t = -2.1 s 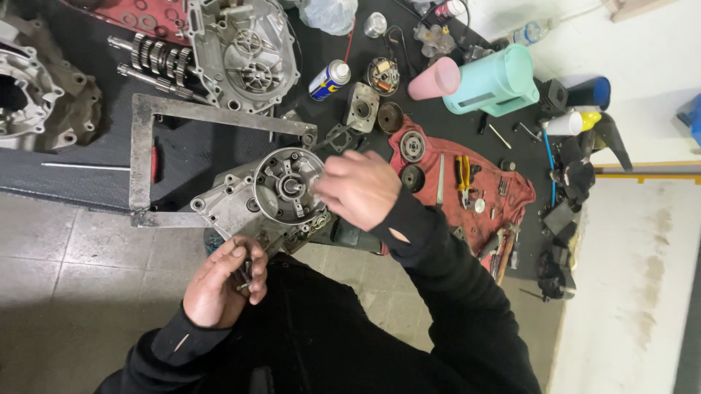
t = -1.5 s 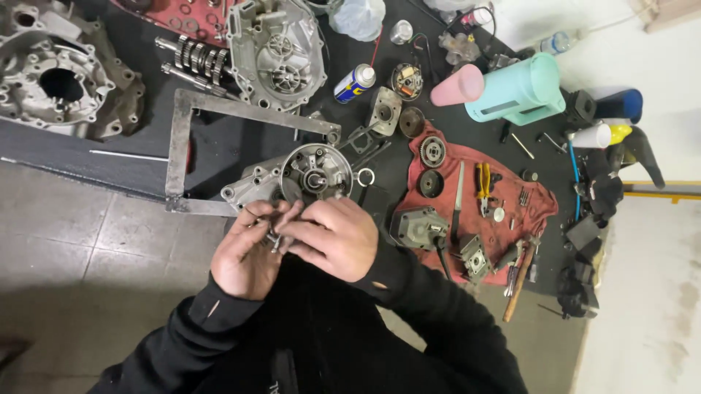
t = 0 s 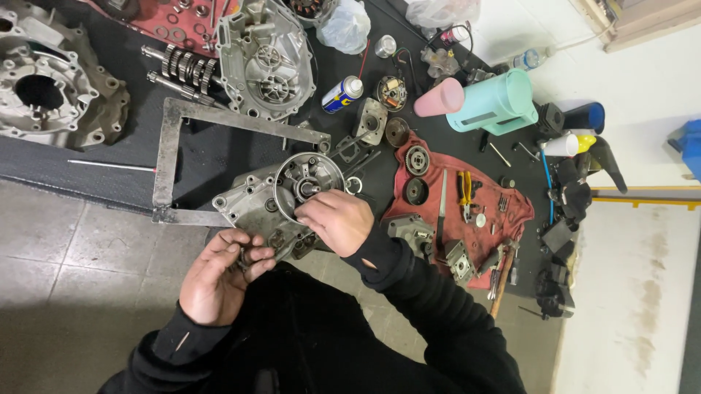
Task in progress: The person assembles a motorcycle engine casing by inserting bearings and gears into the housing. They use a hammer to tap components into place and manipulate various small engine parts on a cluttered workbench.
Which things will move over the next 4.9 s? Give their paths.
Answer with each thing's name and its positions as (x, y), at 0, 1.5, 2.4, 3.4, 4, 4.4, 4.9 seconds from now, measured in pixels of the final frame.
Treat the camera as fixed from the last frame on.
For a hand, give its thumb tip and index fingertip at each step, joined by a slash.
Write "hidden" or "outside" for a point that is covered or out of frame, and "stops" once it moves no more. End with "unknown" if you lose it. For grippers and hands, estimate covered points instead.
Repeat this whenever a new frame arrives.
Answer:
handful of metal bolts: (242, 260) (252, 252) (240, 251) (237, 238) stops
short metal bolt: hidden hidden hidden hidden (320, 174) (289, 179) (292, 181)
left hand: (233, 248)/(245, 239) (218, 230)/(264, 207) (219, 229)/(255, 218) (207, 219)/(250, 192) (220, 213)/(265, 202) (222, 213)/(257, 208) (226, 215)/(260, 210)
right hand: (302, 222)/(301, 215) (263, 260)/(256, 234) (301, 172)/(304, 163) (300, 198)/(284, 181) (310, 188)/(309, 176) (291, 181)/(291, 173) (293, 184)/(294, 177)

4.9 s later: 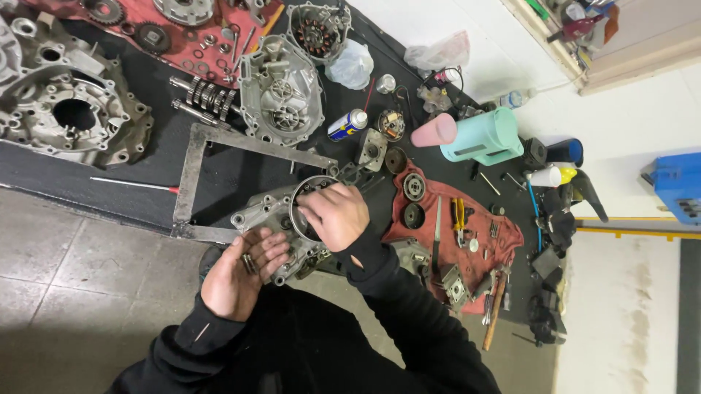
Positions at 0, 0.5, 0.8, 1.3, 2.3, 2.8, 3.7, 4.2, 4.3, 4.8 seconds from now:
handful of metal bolts: (249, 264) (249, 266) (249, 265) (248, 266) (233, 272) (186, 272) (212, 262) (257, 256) (263, 257) hidden
left hand: (237, 238)/(268, 234) (237, 239)/(268, 235) (236, 240)/(268, 235) (235, 240)/(266, 233) (210, 252)/(246, 238) (194, 279)/(195, 257) (227, 265)/(219, 249) (266, 263)/(254, 250) (266, 262)/(254, 253) (262, 264)/(261, 256)
right hand: (302, 209)/(303, 203) (302, 209)/(301, 202) (307, 215)/(295, 200) (314, 226)/(298, 204) (271, 259)/(271, 250) (268, 211)/(268, 205) (347, 216)/(347, 196) (378, 241)/(380, 226) (379, 242)/(381, 228) (410, 240)/(414, 227)

